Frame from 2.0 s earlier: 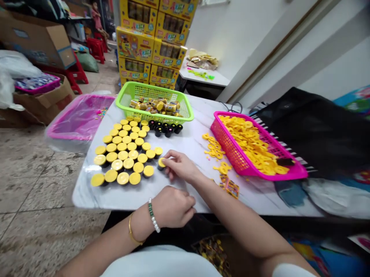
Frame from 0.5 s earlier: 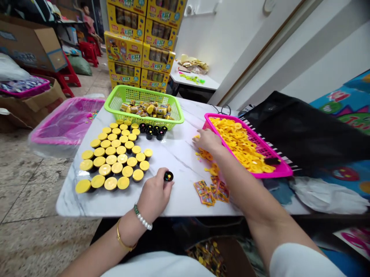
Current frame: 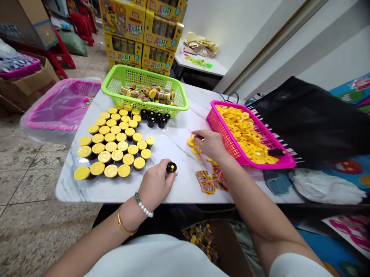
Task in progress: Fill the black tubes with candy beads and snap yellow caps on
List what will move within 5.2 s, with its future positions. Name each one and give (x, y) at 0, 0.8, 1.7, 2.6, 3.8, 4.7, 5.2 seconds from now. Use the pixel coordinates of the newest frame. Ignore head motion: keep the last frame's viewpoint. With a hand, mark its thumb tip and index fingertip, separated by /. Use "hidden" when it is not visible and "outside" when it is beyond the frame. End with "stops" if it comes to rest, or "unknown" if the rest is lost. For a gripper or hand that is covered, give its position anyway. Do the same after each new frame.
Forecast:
black tube: (171, 168) (166, 174) (167, 176) (168, 176) (171, 179) (172, 178) (168, 174)
yellow cap: (191, 142) (183, 157) (170, 175) (171, 175) (174, 176) (175, 177) (171, 173)
left hand: (173, 173)/(172, 164) (168, 180)/(167, 171) (171, 172)/(178, 175) (170, 166)/(170, 176) (173, 182)/(171, 174) (174, 183)/(172, 180) (173, 185)/(167, 175)
right hand: (195, 139)/(190, 134) (180, 160)/(177, 150) (168, 177)/(165, 172) (175, 170)/(173, 169) (169, 183)/(171, 177) (175, 172)/(175, 172) (166, 172)/(167, 169)

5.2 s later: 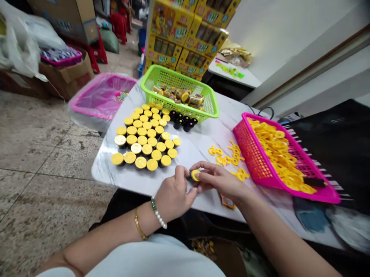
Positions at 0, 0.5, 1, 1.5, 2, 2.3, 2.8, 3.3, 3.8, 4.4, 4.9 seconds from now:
black tube: (192, 176) (180, 154) stops
yellow cap: (195, 175) (182, 151) stops
black tube: (193, 123) (194, 120) (196, 162) (192, 175) (192, 177) (190, 178) (191, 178) (194, 177) (193, 178) (192, 179) (189, 173)
yellow cap: hidden hidden (221, 149) (214, 148) (206, 178) (196, 179) (195, 177) (198, 176) (198, 177) (197, 178) (192, 171)
left hand: (195, 188)/(190, 176) (195, 190)/(192, 193) (193, 183)/(189, 163) (192, 182)/(192, 172) (193, 184)/(193, 176) (191, 183)/(193, 178) (197, 183)/(197, 181) (199, 183)/(195, 173) (194, 182)/(198, 176) (197, 182)/(196, 180) (187, 183)/(190, 170)
right hand: (191, 173)/(190, 171) (190, 125)/(194, 127) (194, 162)/(193, 157) (218, 149)/(213, 145) (207, 174)/(205, 169) (194, 174)/(193, 170) (193, 172)/(197, 174) (197, 169)/(196, 170) (198, 178)/(199, 174) (198, 175)/(200, 173) (187, 166)/(189, 169)

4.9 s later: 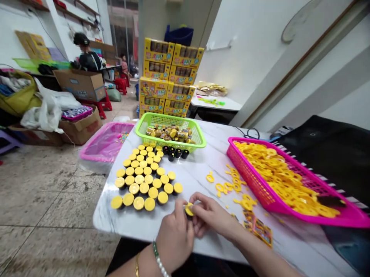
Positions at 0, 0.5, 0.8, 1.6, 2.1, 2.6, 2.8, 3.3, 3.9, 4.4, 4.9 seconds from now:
black tube: (188, 212) (172, 206) stops
yellow cap: (190, 209) (173, 202) stops
black tube: (185, 154) (185, 154) (185, 171) (196, 200) (211, 197) (210, 196) (210, 198) (209, 199) (213, 197) (210, 200) (211, 201)
yellow cap: hidden hidden hidden (216, 181) (211, 182) (224, 190) (219, 195) (215, 196) stops
left hand: (189, 224)/(190, 207) (197, 228)/(198, 220) (197, 229)/(193, 207) (200, 205)/(197, 194) (216, 207)/(214, 202) (212, 201)/(211, 194) (213, 201)/(211, 197) (212, 202)/(214, 201) (215, 193)/(216, 203) (217, 203)/(216, 199) (217, 205)/(214, 193)
right hand: (183, 204)/(188, 207) (184, 157)/(186, 159) (185, 175)/(185, 175) (202, 202)/(197, 199) (212, 183)/(208, 180) (223, 191)/(216, 187) (220, 195)/(213, 194) (216, 193)/(213, 195) (214, 194)/(216, 192) (218, 192)/(214, 189) (209, 194)/(209, 192)

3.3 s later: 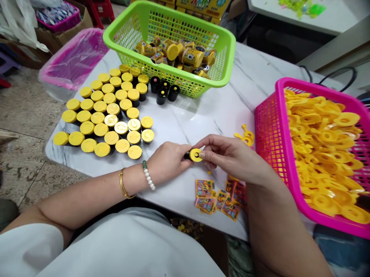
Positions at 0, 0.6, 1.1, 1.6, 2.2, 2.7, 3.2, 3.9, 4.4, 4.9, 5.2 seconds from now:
black tube: (190, 155) (194, 155) (191, 157) (188, 158) (161, 133) stops
yellow cap: (196, 155) (197, 155) (197, 156) (191, 157) (162, 129) stops
black tube: (173, 92) (173, 92) (173, 92) (173, 92) (173, 92) (173, 92) (181, 105) (192, 148) (191, 151) stops
yellow cap: hidden hidden hidden hidden hidden hidden hidden (217, 161) (200, 153) (198, 152) (196, 151)
left hand: (191, 159)/(194, 159) (197, 151)/(194, 162) (197, 162)/(198, 158) (192, 165)/(195, 151) (193, 173)/(189, 172) (194, 172)/(190, 169) (188, 157)/(189, 151) (190, 154)/(194, 144) (192, 156)/(197, 151) (192, 158)/(196, 155) (192, 157)/(195, 157)
right hand: (197, 152)/(194, 153) (196, 152)/(200, 151) (201, 151)/(200, 146) (186, 151)/(191, 149) (234, 124)/(227, 120) (177, 105)/(182, 100) (179, 111)/(180, 109) (215, 163)/(215, 154) (205, 150)/(198, 150) (199, 147)/(198, 146) (197, 147)/(198, 147)

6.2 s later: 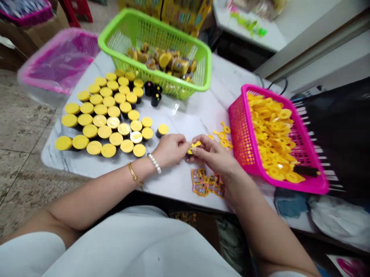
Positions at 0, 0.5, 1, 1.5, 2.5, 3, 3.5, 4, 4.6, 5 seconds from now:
black tube: (190, 152) (187, 152) (175, 138) (164, 124) stops
yellow cap: (191, 149) (192, 152) (178, 135) (166, 119) stops
black tube: (156, 99) (156, 99) (156, 99) (156, 99) (182, 147) (183, 148) stops
yellow cap: hidden hidden hidden hidden (215, 137) (192, 136) (192, 140) (190, 146) stops
left hand: (189, 145)/(188, 153) (192, 158)/(190, 154) (194, 169)/(195, 160) (191, 180)/(187, 177) (182, 153)/(186, 144) (187, 155)/(184, 146) (186, 155)/(183, 148) (187, 154)/(185, 148) stops
right hand: (191, 150)/(193, 145) (204, 146)/(199, 149) (188, 146)/(184, 144) (159, 108)/(162, 113) (197, 147)/(193, 143) (199, 137)/(197, 137) (192, 142)/(190, 135) (192, 150)/(185, 142) stops

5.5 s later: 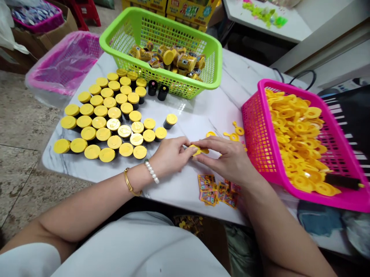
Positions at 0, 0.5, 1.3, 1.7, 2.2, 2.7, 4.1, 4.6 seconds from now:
black tube: (169, 122) (169, 122) (169, 122) (169, 122) (169, 122) (169, 122) (188, 147) (184, 127)
yellow cap: (172, 119) (172, 119) (172, 119) (172, 119) (172, 119) (172, 119) (189, 143) (188, 124)
black tube: (191, 152) (192, 155) (187, 153) (187, 157) (186, 155) (164, 151) (156, 146) (156, 146)
yellow cap: (195, 150) (194, 154) (192, 153) (190, 155) (189, 154) (167, 149) (156, 142) (156, 142)
left hand: (195, 148)/(194, 153) (196, 149)/(192, 154) (193, 161)/(193, 152) (192, 157)/(189, 153) (192, 162)/(185, 152) (204, 188)/(203, 183) (192, 144)/(190, 137) (198, 161)/(199, 142)
right hand: (194, 153)/(190, 146) (192, 152)/(193, 150) (201, 149)/(201, 146) (185, 152)/(193, 151) (182, 152)/(189, 155) (163, 146)/(169, 146) (188, 149)/(189, 150) (180, 132)/(183, 131)

